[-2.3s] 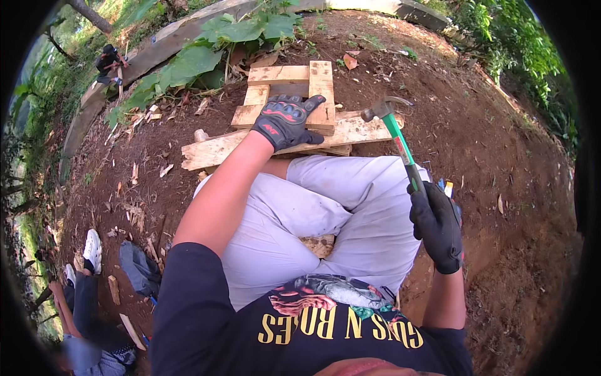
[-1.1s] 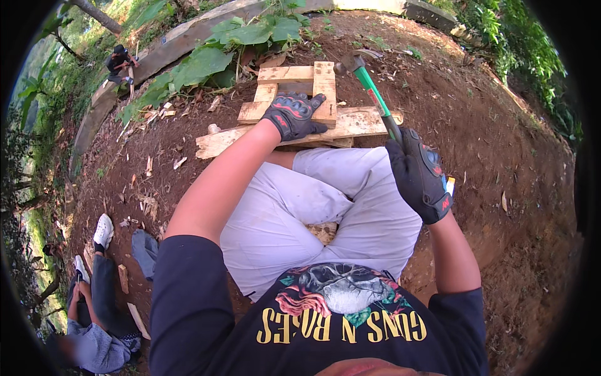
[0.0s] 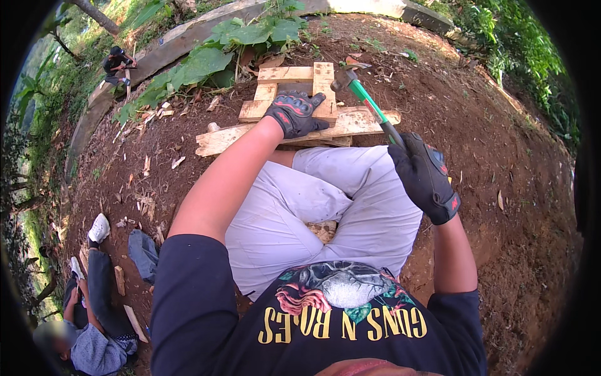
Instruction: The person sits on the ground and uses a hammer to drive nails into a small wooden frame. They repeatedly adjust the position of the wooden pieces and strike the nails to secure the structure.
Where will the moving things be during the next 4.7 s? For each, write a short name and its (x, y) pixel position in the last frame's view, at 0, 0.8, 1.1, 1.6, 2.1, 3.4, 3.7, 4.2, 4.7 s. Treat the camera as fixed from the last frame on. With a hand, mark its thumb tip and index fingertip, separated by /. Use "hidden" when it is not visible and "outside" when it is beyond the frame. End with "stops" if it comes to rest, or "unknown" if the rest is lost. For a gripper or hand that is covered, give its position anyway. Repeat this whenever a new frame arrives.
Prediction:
green-handled claw hammer: (375, 110) (368, 107) (367, 107) (369, 103) (391, 57) (414, 52) (401, 48) (397, 110) (353, 124)
right hand: (395, 149)/(399, 146) (396, 140)/(400, 138) (393, 140)/(400, 138) (392, 138)/(401, 141) (407, 104)/(411, 110) (410, 103)/(412, 111) (405, 100)/(407, 118) (393, 144)/(391, 159) (356, 151)/(362, 162)

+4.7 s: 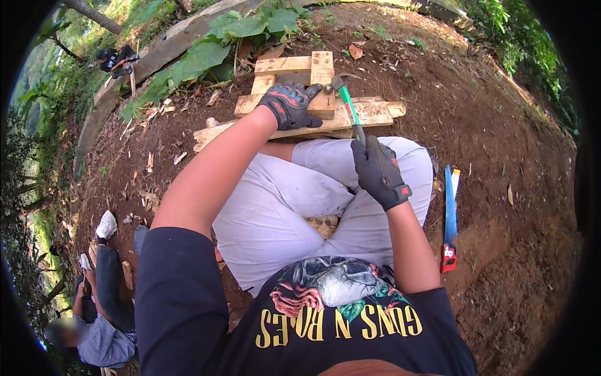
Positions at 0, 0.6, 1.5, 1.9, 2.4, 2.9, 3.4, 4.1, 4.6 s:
green-handled claw hammer: (352, 114) (351, 115) (354, 110) (358, 110) (371, 53) (417, 32) (361, 112) (399, 36) (393, 74)
left hand: (319, 123)/(314, 86) (333, 124)/(307, 86) (329, 125)/(305, 92) (331, 124)/(310, 93) (327, 122)/(306, 94) (329, 123)/(309, 94) stops
right hand: (356, 143)/(364, 154) (358, 146)/(366, 151) (364, 140)/(373, 144) (381, 141)/(392, 147) (395, 100)/(405, 113) (408, 86)/(411, 103) (384, 131)/(394, 138) (396, 97)/(400, 111) (384, 123)/(394, 125)

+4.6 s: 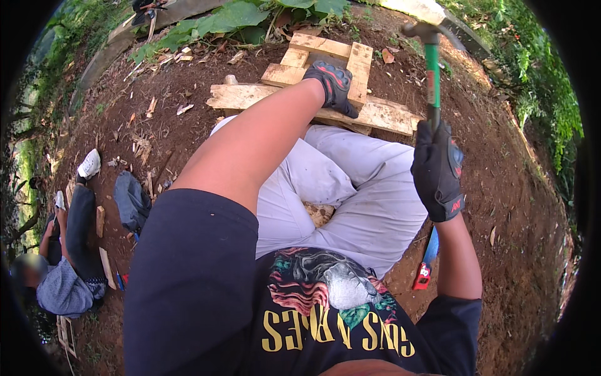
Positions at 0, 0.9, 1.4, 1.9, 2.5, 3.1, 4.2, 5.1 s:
green-handled claw hammer: (433, 88) (394, 120) (396, 111) (454, 74) (389, 120) (465, 71) (410, 102) (386, 118)
right hand: (412, 130)/(418, 135) (400, 156)/(406, 160) (406, 146)/(412, 155) (438, 119)/(435, 134) (403, 154)/(408, 162) (441, 124)/(437, 132) (402, 147)/(408, 153) (396, 152)/(403, 161)

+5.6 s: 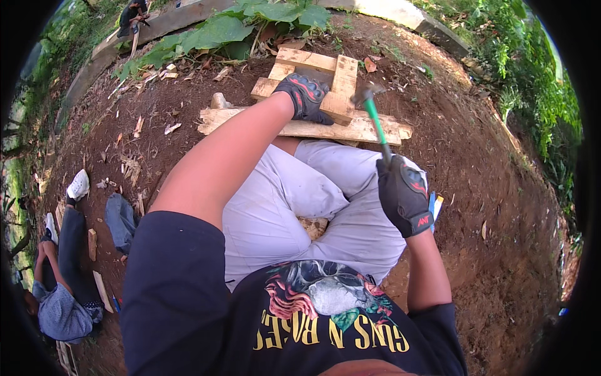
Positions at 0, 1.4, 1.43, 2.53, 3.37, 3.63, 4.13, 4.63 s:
green-handled claw hammer: (378, 130) (400, 258) (400, 258) (400, 258) (400, 258) (400, 258) (400, 258) (390, 256)
small metal nail: hidden hidden hidden hidden hidden hidden (344, 221) (321, 113)
left hand: (329, 124)/(318, 92) (244, 136)/(226, 126) (243, 137)/(226, 127) (242, 134)/(226, 127) (238, 133)/(229, 122) (334, 225)/(342, 201) (329, 244)/(332, 225) (322, 120)/(322, 108)
right hand: (389, 161)/(395, 167) (411, 189)/(414, 173) (411, 187)/(414, 171) (428, 181)/(429, 179) (444, 204)/(440, 209) (392, 224)/(392, 226) (364, 227)/(369, 223) (379, 265)/(386, 267)

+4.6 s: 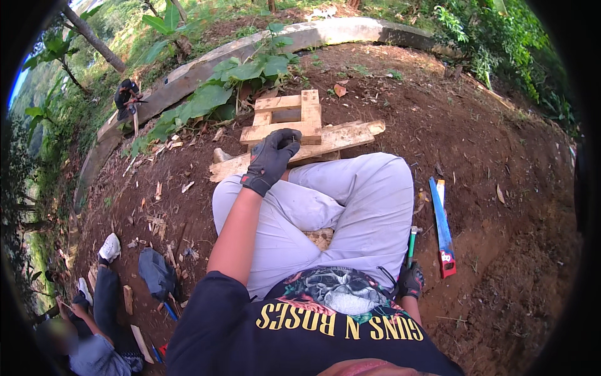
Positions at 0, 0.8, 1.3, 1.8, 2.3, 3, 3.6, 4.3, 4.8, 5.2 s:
green-handled claw hammer: (410, 252) (345, 69) (310, 88) (309, 89) (309, 89) (309, 89) (309, 88) (309, 89) (329, 115) (324, 104)
left hand: (297, 145)/(296, 136) (301, 117)/(293, 116) (300, 122)/(292, 123) (299, 122)/(291, 122) (298, 122)/(292, 123) (298, 124)/(294, 124) (300, 123)/(294, 124) (304, 125)/(300, 125) (308, 124)/(304, 123) (309, 125)/(305, 123)
right hand: (402, 264)/(411, 265) (341, 93)/(350, 96) (304, 118)/(321, 107) (303, 119)/(320, 108) (304, 120)/(320, 107) (304, 119)/(320, 107) (304, 119)/(321, 108) (309, 112)/(323, 107) (354, 127)/(355, 129) (351, 122)/(353, 121)

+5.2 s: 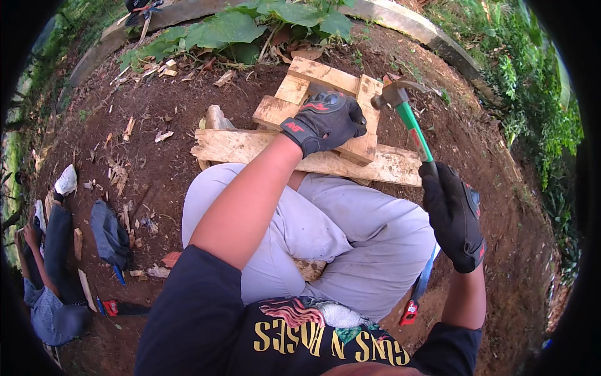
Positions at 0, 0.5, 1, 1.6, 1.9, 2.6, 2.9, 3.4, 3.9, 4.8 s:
green-handled claw hammer: (418, 140) (467, 131) (400, 154) (457, 142) (425, 131) (447, 128) (486, 113) (393, 163) (434, 125) (486, 144)
left hand: (360, 131)/(354, 122) (359, 131)/(353, 122) (361, 133)/(354, 123) (347, 110)/(332, 101) (339, 113)/(330, 114) (340, 116)/(332, 119) (339, 116)/(332, 119) (342, 117)/(335, 120) (340, 112)/(335, 114) (333, 109)/(327, 108)
right hand: (431, 180)/(427, 173) (445, 180)/(437, 169) (421, 189)/(420, 177) (446, 188)/(442, 178) (435, 180)/(431, 165) (432, 184)/(432, 166) (452, 176)/(452, 157) (414, 198)/(417, 181) (436, 178)/(437, 168) (427, 192)/(429, 182)

